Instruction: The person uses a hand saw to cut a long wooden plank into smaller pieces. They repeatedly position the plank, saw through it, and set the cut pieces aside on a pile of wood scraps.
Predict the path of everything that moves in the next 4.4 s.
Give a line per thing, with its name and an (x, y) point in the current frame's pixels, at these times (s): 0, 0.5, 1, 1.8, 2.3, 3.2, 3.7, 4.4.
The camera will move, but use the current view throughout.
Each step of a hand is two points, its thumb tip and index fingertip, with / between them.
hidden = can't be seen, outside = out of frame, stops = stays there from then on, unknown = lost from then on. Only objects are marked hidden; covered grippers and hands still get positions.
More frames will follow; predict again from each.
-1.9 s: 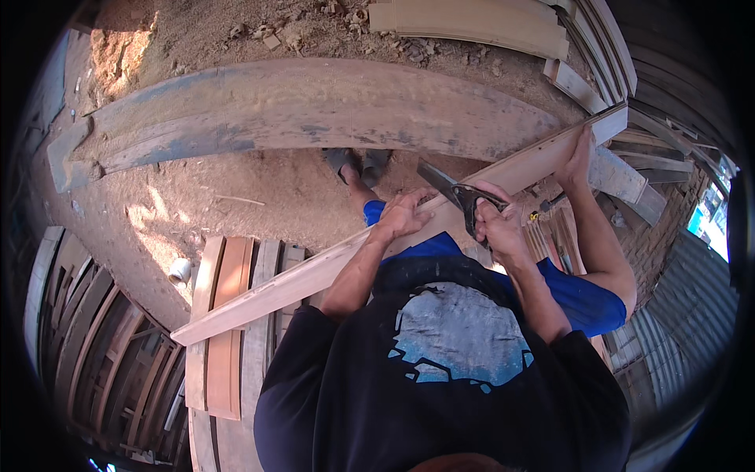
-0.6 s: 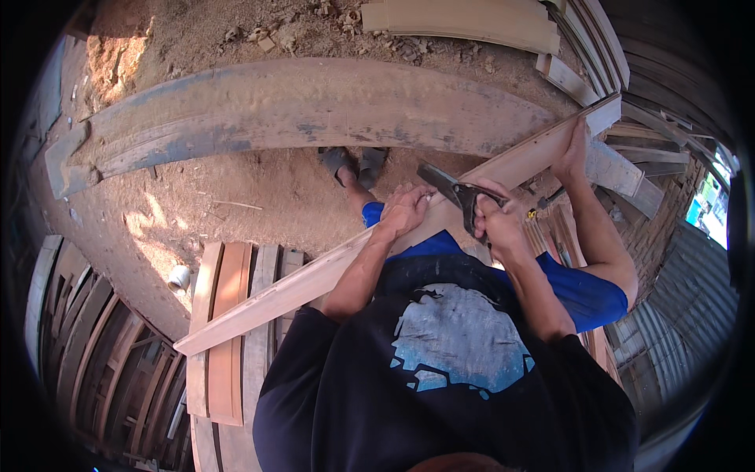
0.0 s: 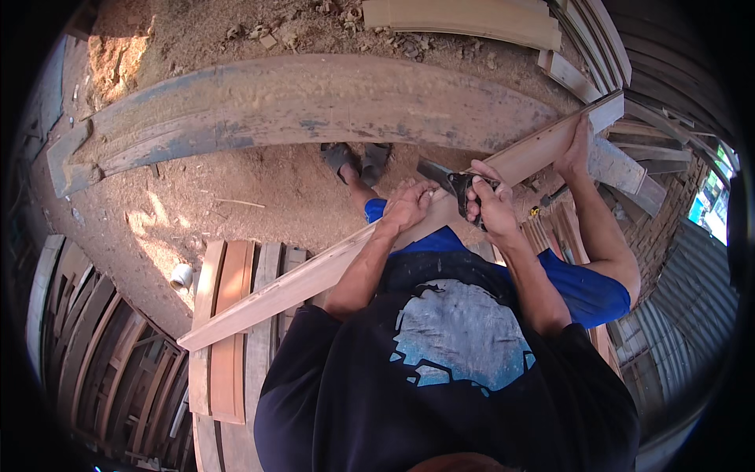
black-handled hand saw: (451, 182) (450, 182) (463, 191) (450, 182) (452, 176) (448, 176) (473, 200) (483, 209)
right hand: (473, 180)/(473, 165) (470, 184)/(471, 172) (488, 196)/(487, 183) (470, 177)/(470, 167) (472, 174)/(472, 163) (465, 173)/(466, 163) (496, 211)/(497, 193) (508, 221)/(508, 203)

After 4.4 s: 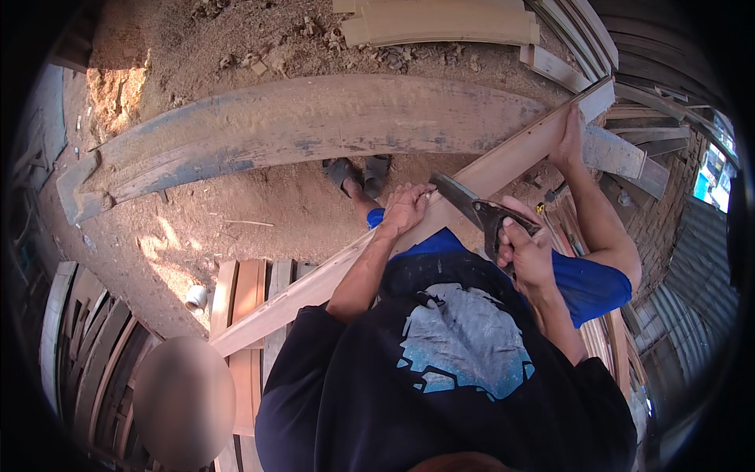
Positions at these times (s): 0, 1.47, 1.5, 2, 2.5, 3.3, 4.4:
black-handled hand saw: (475, 209) (448, 188) (454, 193) (463, 195) (475, 210) (472, 204) (443, 179)
right hand: (501, 219)/(500, 202) (472, 191)/(471, 178) (478, 192)/(477, 178) (488, 196)/(485, 182) (497, 221)/(496, 203) (494, 214)/(493, 195) (456, 180)/(457, 170)

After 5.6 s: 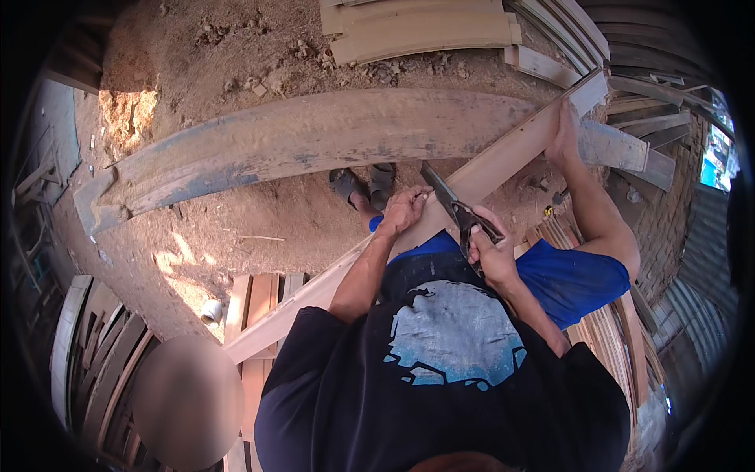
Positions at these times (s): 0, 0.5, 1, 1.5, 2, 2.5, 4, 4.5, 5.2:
black-handled hand saw: (454, 208) (557, 172) (534, 170) (570, 147) (568, 138) (568, 139) (598, 179) (588, 185) (577, 189)
long pale wooden plank: (432, 217) (426, 210) (420, 204) (429, 180) (436, 182) (442, 175) (488, 139) (495, 134) (495, 124)
left hand: (423, 200)/(428, 192) (391, 212)/(376, 182) (332, 277)/(328, 256) (321, 231)/(323, 212) (317, 232)/(322, 207) (322, 225)/(321, 207) (382, 196)/(364, 190) (401, 187)/(378, 178) (354, 217)/(342, 173)
right hand: (471, 230)/(472, 211) (579, 217)/(581, 185) (556, 201)/(558, 171) (591, 187)/(593, 161) (594, 185)/(594, 160) (588, 180)/(589, 158) (590, 223)/(597, 191) (578, 227)/(585, 193) (559, 233)/(569, 192)

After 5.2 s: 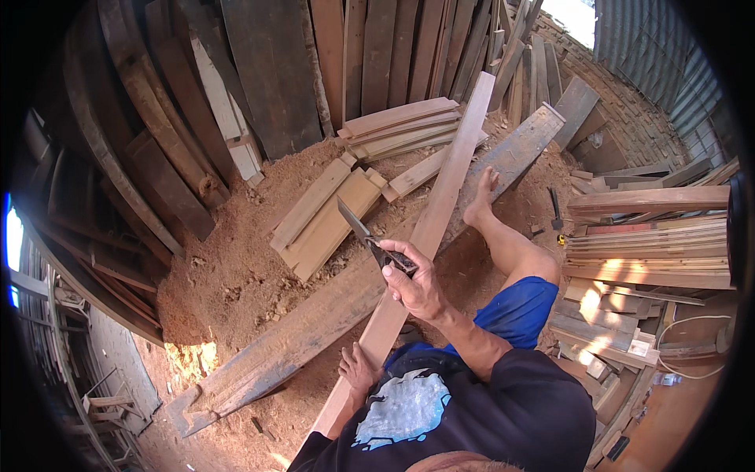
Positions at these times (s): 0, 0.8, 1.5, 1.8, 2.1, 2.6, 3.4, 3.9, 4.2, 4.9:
black-handled hand saw: (373, 244) (379, 260) (360, 271) (360, 260) (354, 262) (322, 290) (294, 349) (320, 332) (355, 306) (341, 291)
long pale wooden plank: (422, 242) (420, 255) (403, 295) (425, 259) (427, 250) (415, 279) (412, 285) (432, 250) (435, 246) (413, 284)
left hand: (382, 369)/(353, 345) (389, 332)/(367, 304) (303, 398)/(297, 400) (301, 386)/(300, 388) (338, 362)/(336, 365) (348, 347)/(344, 351) (358, 347)/(348, 346) (359, 356)/(349, 353) (353, 364)/(342, 364) (366, 348)/(357, 349)
right hand: (384, 270)/(382, 248) (387, 280)/(385, 260) (376, 282)/(371, 263) (372, 284)/(370, 263) (368, 281)/(365, 262) (341, 300)/(333, 280) (311, 357)/(300, 337) (340, 351)/(332, 327) (363, 332)/(361, 303) (355, 313)/(356, 283)

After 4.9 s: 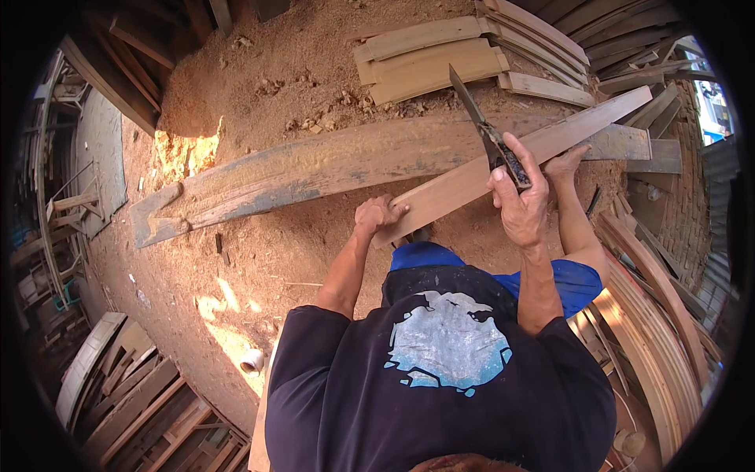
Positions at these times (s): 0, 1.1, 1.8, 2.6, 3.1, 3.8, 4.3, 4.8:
black-handled hand saw: (488, 136) (449, 214) (447, 214) (443, 229) stops
long pale wooden plank: (491, 172) (503, 192) (503, 197) (499, 209) stops
left hand: (409, 206)/(391, 202) (423, 237)/(404, 230) (429, 245)/(412, 236) (427, 256)/(425, 242) (427, 255)/(427, 240) (428, 255)/(427, 240) (427, 253)/(426, 238) (424, 242)/(426, 237)
right hand: (497, 170)/(505, 139) (472, 222)/(467, 206) (467, 216)/(465, 204) (461, 231)/(462, 222) (457, 229)/(458, 222) stops

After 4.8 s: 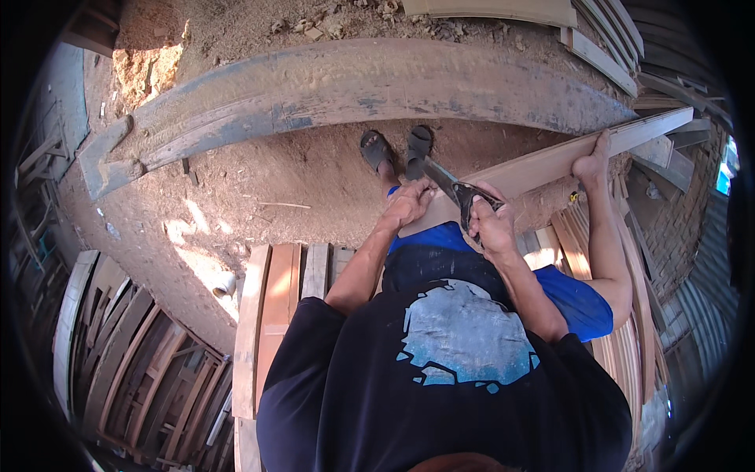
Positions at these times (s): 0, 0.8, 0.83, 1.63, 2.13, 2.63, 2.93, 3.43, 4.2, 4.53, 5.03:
black-handled hand saw: (457, 191) (467, 207) (464, 203) (468, 199) (474, 209) (447, 181) (483, 221) (481, 219) (472, 206) (452, 182) (454, 180)
right hand: (474, 197)/(475, 184) (487, 216)/(492, 200) (483, 210)/(488, 195) (486, 212)/(488, 196) (492, 218)/(495, 201) (465, 181)/(465, 173) (504, 224)/(501, 209) (503, 229)/(499, 213) (497, 217)/(494, 202) (472, 187)/(471, 177) (472, 173)/(472, 165)

